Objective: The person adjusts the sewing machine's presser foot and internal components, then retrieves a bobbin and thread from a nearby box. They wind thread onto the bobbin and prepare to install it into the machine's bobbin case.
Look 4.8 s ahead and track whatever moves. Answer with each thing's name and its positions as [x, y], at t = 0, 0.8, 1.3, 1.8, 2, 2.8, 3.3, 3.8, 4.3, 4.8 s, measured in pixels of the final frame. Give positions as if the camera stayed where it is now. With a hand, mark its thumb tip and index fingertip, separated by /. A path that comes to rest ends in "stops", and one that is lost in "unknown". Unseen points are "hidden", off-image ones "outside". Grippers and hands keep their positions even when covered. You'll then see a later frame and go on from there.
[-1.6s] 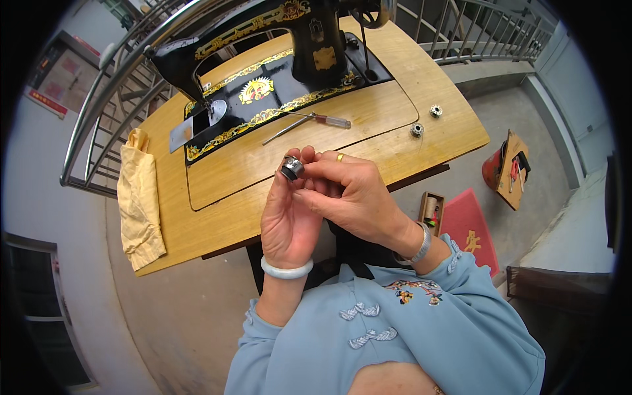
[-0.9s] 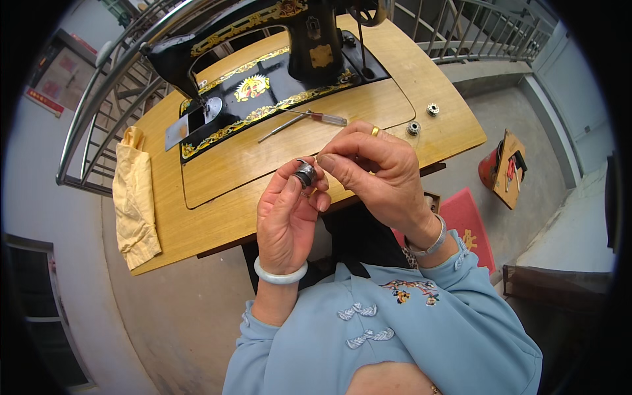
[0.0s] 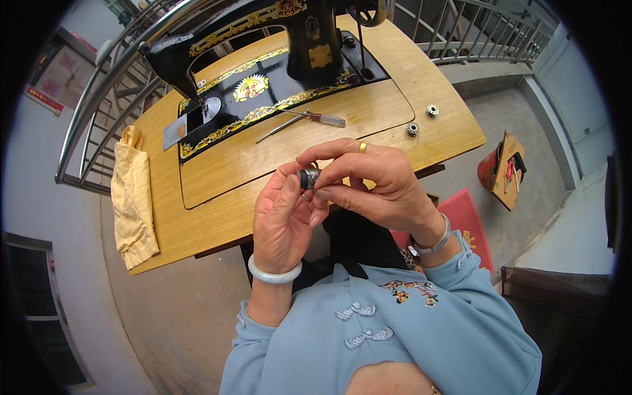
small metal bobbin case with thread: [309, 179] [309, 179] [311, 177] [308, 176] [307, 178] [308, 178] [303, 175] [308, 180] [306, 176] [296, 176]
left hand: [286, 177]/[308, 161] [297, 179]/[305, 166] [299, 178]/[309, 159] [290, 176]/[303, 161] [287, 177]/[303, 164] [291, 176]/[300, 166] [283, 173]/[294, 165] [288, 174]/[305, 171] [288, 172]/[299, 166] [281, 172]/[285, 167]
right hand: [324, 194]/[323, 184] [336, 190]/[336, 183] [343, 187]/[340, 187] [333, 200]/[332, 199] [338, 193]/[336, 190] [344, 184]/[340, 184] [334, 198]/[331, 201] [347, 177]/[344, 180] [340, 184]/[333, 175] [321, 193]/[318, 186]

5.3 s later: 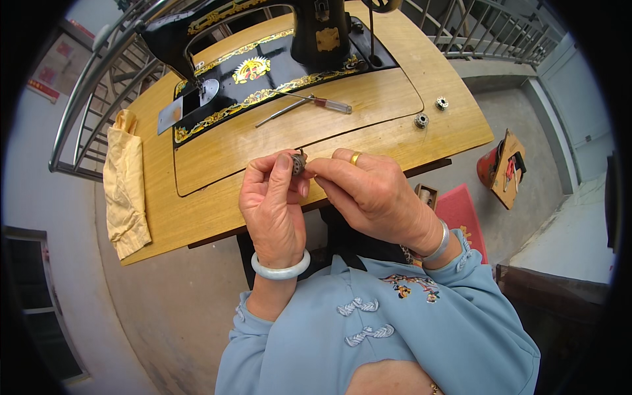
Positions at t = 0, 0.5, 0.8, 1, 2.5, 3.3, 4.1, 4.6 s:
small metal bobbin case with thread: [297, 163] [305, 167] [306, 167] [307, 170] [317, 187] [330, 178] [230, 179] [174, 217]
left hand: [280, 157]/[284, 158] [285, 157]/[297, 157] [285, 154]/[302, 157] [285, 155]/[303, 160] [301, 169]/[310, 177] [323, 181]/[328, 163] [237, 190]/[225, 171] [179, 223]/[172, 206]
right hand: [324, 183]/[318, 175] [334, 186]/[327, 176] [334, 187]/[331, 175] [339, 185]/[330, 171] [355, 180]/[352, 173] [363, 153]/[356, 145] [301, 187]/[300, 181] [306, 174]/[302, 171]

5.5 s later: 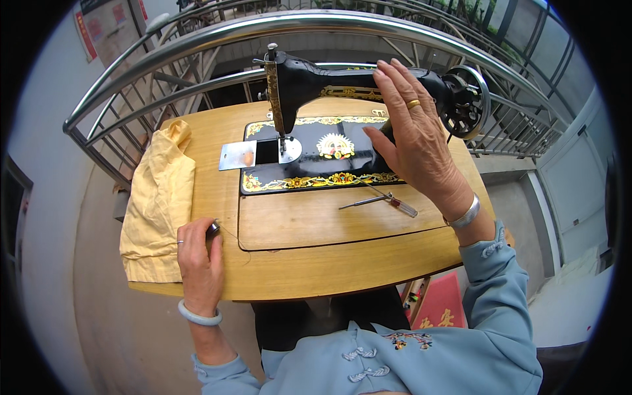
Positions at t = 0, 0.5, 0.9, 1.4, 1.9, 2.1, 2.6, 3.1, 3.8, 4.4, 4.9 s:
black and gold sewing machine head: [351, 120] [358, 122] [357, 124] [355, 126] [352, 123] [352, 121] [353, 122] [343, 118] [326, 96] [337, 96] [338, 101]
screwdriver with clear and red handle: [397, 203] [397, 203] [397, 203] [397, 203] [403, 205] [402, 204] [399, 218] stops
thin all-metal screwdriver: [363, 202] [363, 202] [363, 202] [363, 202] [352, 213] [347, 217] [336, 227] [338, 230] [341, 235] hidden hidden
left hand: [217, 239]/[213, 223] [220, 238]/[215, 219] [220, 240]/[214, 215] [217, 240]/[210, 214] [381, 239]/[394, 198] [387, 236]/[393, 197] [372, 248]/[388, 219] [369, 255]/[386, 224] [373, 260]/[386, 226] [375, 256]/[390, 230] [376, 255]/[390, 231]
right hand: [376, 127]/[381, 76] [362, 89]/[363, 65] [366, 88]/[364, 68] [362, 91]/[365, 73] [351, 78]/[348, 63] [356, 68]/[356, 58] [355, 63]/[356, 51] [346, 52]/[343, 38] [337, 57]/[334, 42] [337, 67]/[334, 56] [336, 71]/[335, 60]

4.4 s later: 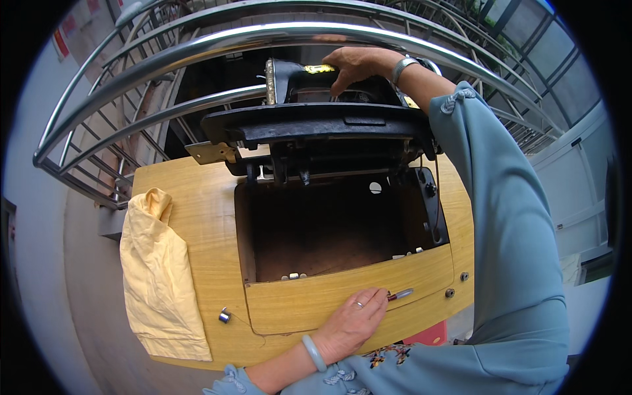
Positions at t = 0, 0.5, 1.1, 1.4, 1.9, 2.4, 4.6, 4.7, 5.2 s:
black and gold sewing machine head: [331, 118] [331, 126] [344, 125] [356, 122] [359, 115] [331, 127] stops
screwdriver with clear and red handle: [396, 295] [396, 295] [396, 295] [396, 295] [396, 295] [396, 295] [411, 296] [389, 282] [206, 214]
left hand: [372, 320]/[387, 298] [373, 319]/[387, 298] [376, 319]/[391, 298] [381, 318]/[394, 298] [378, 299]/[381, 282] [375, 293]/[377, 281] [274, 285]/[278, 278] [275, 283]/[279, 267] [209, 216]/[217, 207]
right hand: [336, 94]/[330, 76] [334, 100]/[332, 80] [341, 83]/[345, 66] [353, 77]/[359, 61] [373, 67]/[379, 53] [371, 217]/[369, 209] [416, 278]/[418, 291] [399, 258]/[404, 270] [302, 262]/[310, 247]

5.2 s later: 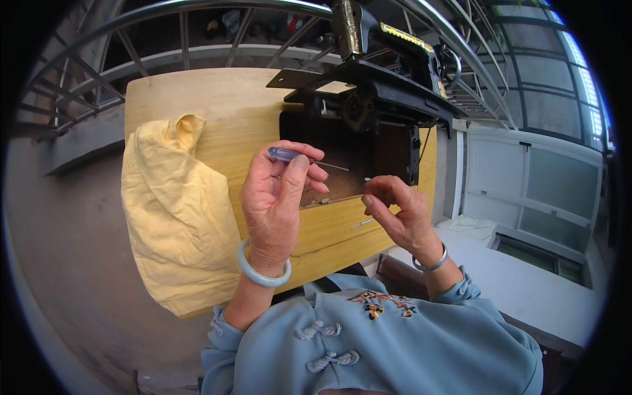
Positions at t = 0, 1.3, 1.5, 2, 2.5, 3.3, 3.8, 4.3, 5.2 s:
screwdriver with clear and red handle: [296, 158] [286, 118] [263, 132] [210, 154] [211, 150] [211, 145] [210, 147] [233, 140] [239, 151]
left hand: [305, 162]/[309, 152] [294, 117]/[294, 107] [265, 130]/[261, 117] [212, 146]/[192, 130] [217, 145]/[196, 120] [218, 149]/[206, 126] [218, 151]/[210, 131] [236, 148]/[231, 121] [239, 164]/[235, 129]
right hand: [365, 200]/[370, 189] [328, 228]/[331, 224] [327, 229]/[332, 224] [325, 232]/[328, 225] [365, 221]/[367, 230] [359, 220]/[360, 227] [349, 230]/[353, 232] [354, 224]/[360, 223] [363, 237]/[369, 235]

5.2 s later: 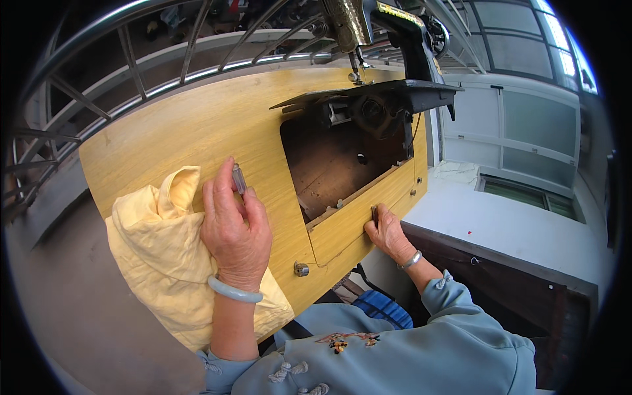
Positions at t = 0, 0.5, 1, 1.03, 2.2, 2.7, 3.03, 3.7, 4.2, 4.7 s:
screwdriver with clear and red handle: [240, 183] [235, 195] [230, 215] [231, 215] [222, 213] [234, 202] [241, 199] stops
thin all-metal screwdriver: [375, 216] [375, 215] hidden hidden hidden [378, 211] [401, 179] [388, 132] [393, 133] [391, 140]
left hand: [243, 196]/[230, 160] [239, 208]/[221, 170] [230, 216]/[209, 184] [230, 215]/[209, 183] [238, 223]/[213, 198] [236, 213]/[223, 181] [245, 211]/[233, 176] stops
right hand: [371, 220]/[377, 217] [370, 226]/[377, 220] [367, 233]/[374, 226] [367, 232]/[373, 225] [369, 231]/[370, 217] [375, 225]/[382, 225] [410, 197]/[405, 191] [408, 143]/[399, 131] [412, 147]/[401, 129] [411, 153]/[400, 136]

